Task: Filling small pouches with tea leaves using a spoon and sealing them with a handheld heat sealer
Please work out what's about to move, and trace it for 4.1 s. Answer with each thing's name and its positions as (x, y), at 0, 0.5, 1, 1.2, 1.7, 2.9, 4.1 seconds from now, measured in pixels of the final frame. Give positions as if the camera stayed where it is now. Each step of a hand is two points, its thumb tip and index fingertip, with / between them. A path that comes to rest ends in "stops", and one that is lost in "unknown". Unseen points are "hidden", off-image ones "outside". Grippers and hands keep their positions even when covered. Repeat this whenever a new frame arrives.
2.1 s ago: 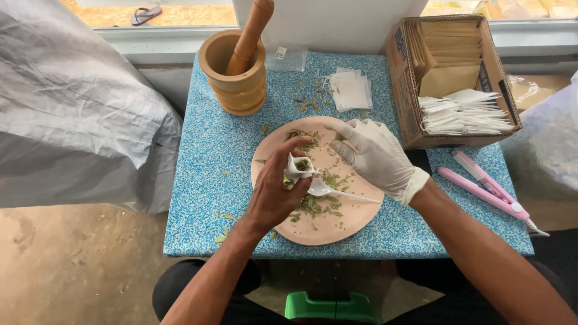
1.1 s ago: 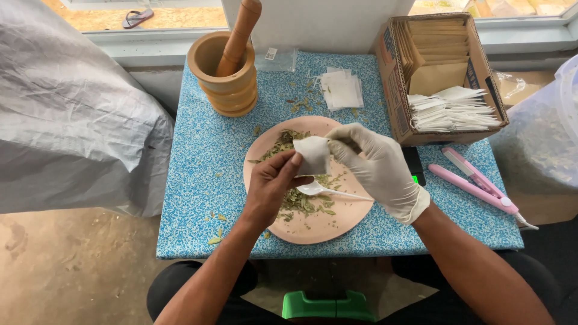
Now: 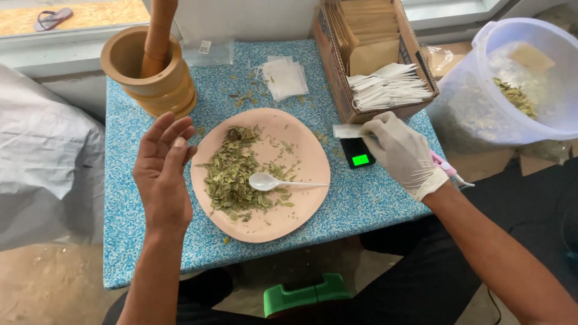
white drawstring tea pouch: (350, 132) (355, 139) (355, 139) (355, 139) (347, 141) (287, 194) (246, 148)
left hand: (183, 143)/(171, 117) (186, 141)/(176, 119) (186, 143)/(181, 125) (188, 143)/(184, 126) (191, 143)/(190, 126) (295, 192)/(291, 147) (235, 154)/(236, 145)
right hand: (364, 140)/(367, 132) (440, 77)/(420, 84) (395, 106)/(387, 106) (388, 116)/(382, 109) (351, 160)/(354, 135) (297, 168)/(293, 168) (383, 136)/(383, 110)

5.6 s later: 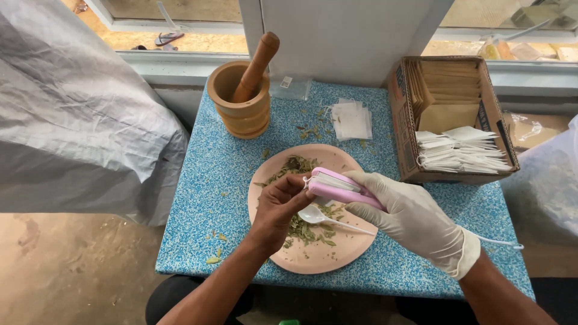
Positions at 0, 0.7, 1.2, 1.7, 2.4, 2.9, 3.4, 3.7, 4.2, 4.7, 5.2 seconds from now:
white drawstring tea pouch: (325, 191) (327, 195) (328, 198) (334, 197) (327, 203) (334, 203) (333, 208) (334, 208) (329, 210) (325, 209) (327, 199)
pink handheld heat sealer: (350, 191) (351, 191) (350, 193) (357, 198) (356, 215) (352, 210) (352, 209) (352, 208) (351, 200) (353, 198) (353, 190)
left hand: (312, 195)/(307, 194) (317, 200)/(312, 196) (317, 203)/(311, 201) (321, 205)/(324, 180) (312, 187)/(313, 182) (305, 200)/(333, 194) (330, 223)/(333, 196) (331, 221)/(334, 194) (328, 218)/(328, 182) (325, 208)/(329, 198) (306, 191)/(325, 191)
right hand: (351, 208)/(347, 176) (355, 209)/(346, 180) (354, 215)/(348, 184) (357, 216)/(351, 184) (360, 230)/(345, 202) (355, 223)/(347, 198) (351, 223)/(344, 194) (347, 220)/(342, 198) (347, 214)/(347, 185) (350, 213)/(343, 192) (356, 197)/(340, 192)

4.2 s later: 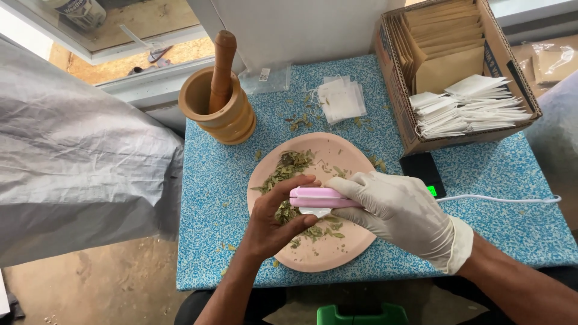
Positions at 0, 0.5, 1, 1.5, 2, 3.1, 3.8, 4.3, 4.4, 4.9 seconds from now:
white drawstring tea pouch: (315, 210) (315, 207) (318, 195) (323, 204) (331, 210) (285, 178) (312, 203) (303, 191) (303, 192) (445, 55)
pink handheld heat sealer: (332, 199) (337, 193) (341, 182) (343, 190) (353, 197) (495, 184) (502, 191) stops
left hand: (316, 219)/(311, 180) (314, 207)/(318, 194) (295, 191)/(315, 186) (317, 200)/(321, 206) (324, 206)/(329, 208) (282, 186)/(287, 171) (305, 214)/(310, 206) (300, 201)/(303, 192) (303, 202)/(304, 195) (269, 177)/(274, 168)
right hand: (336, 211)/(330, 180) (339, 209)/(331, 186) (346, 188)/(331, 184) (339, 193)/(331, 175) (350, 207)/(343, 181) (491, 197)/(478, 155) (300, 211)/(273, 176) (306, 191)/(294, 171) (308, 195)/(305, 189) (459, 45)/(459, 34)

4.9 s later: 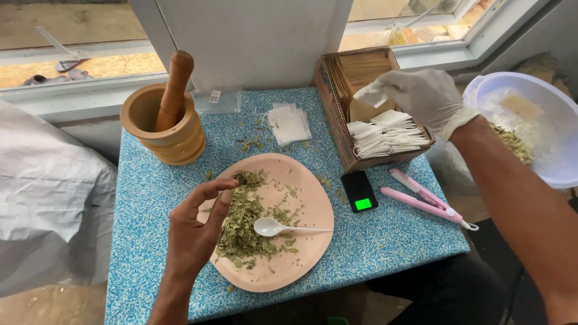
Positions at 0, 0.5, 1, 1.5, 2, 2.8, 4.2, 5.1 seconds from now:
white drawstring tea pouch: hidden hidden (283, 126) (286, 124) (282, 185) (276, 214) (288, 212) (284, 214)
left hand: (230, 195)/(234, 186) (226, 194)/(230, 185) (220, 188)/(224, 187) (208, 188)/(211, 184) (260, 210)/(274, 187) (278, 212)/(274, 218) (284, 216)/(284, 203) (282, 213)/(282, 212)
right hand: (381, 87)/(380, 80) (356, 124)/(359, 129) (301, 140)/(293, 127) (305, 129)/(302, 121) (300, 178)/(294, 175) (277, 215)/(271, 209) (299, 206)/(290, 193) (296, 211)/(296, 201)

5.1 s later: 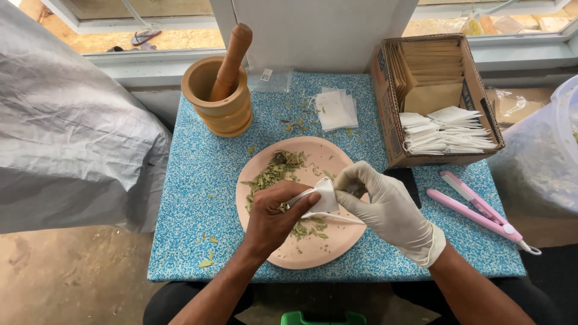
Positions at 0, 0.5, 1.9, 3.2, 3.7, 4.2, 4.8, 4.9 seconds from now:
white drawstring tea pouch: (321, 198) (315, 196) (238, 179) (263, 207) (265, 198) (279, 201) (285, 204) (287, 203)
white plastic spoon: (329, 216) (329, 216) (326, 202) (310, 205) (330, 198) (342, 188) stops
left hand: (319, 196)/(319, 195) (303, 188)/(306, 215) (248, 186)/(246, 164) (267, 214)/(273, 200) (272, 206)/(278, 184) (284, 212)/(290, 185) (289, 214)/(295, 187) (290, 214)/(297, 188)
right hand: (334, 196)/(335, 187) (335, 195)/(323, 183) (340, 202)/(337, 201) (320, 203)/(317, 205) (343, 196)/(337, 193) (359, 189)/(355, 188) (359, 186)/(349, 186) (356, 187)/(346, 186)

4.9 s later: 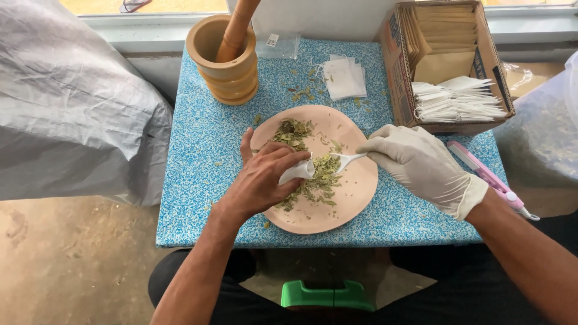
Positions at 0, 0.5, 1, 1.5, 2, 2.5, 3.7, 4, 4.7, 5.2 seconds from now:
white drawstring tea pouch: (298, 170) (304, 173) (304, 162) (299, 158) (298, 152) (280, 144) (303, 160) (305, 155) (303, 147) (316, 153)
white plastic spoon: (350, 158) (340, 158) (326, 150) (328, 141) (361, 135) (335, 164) (335, 142) (315, 141) (343, 174) (337, 185)
left hand: (301, 181)/(309, 154) (308, 183)/(315, 151) (308, 172)/(312, 142) (309, 167)/(308, 136) (304, 161)/(295, 127) (290, 156)/(282, 115) (313, 174)/(314, 132) (292, 156)/(298, 127) (289, 144)/(289, 126) (303, 149)/(304, 138)
right hand: (369, 153)/(359, 152) (354, 149)/(357, 154) (344, 135)/(353, 145) (362, 124)/(362, 141) (381, 135)/(379, 121) (347, 160)/(345, 159) (356, 132)/(341, 133) (339, 118)/(343, 130) (359, 181)/(356, 173) (339, 159)/(340, 142)

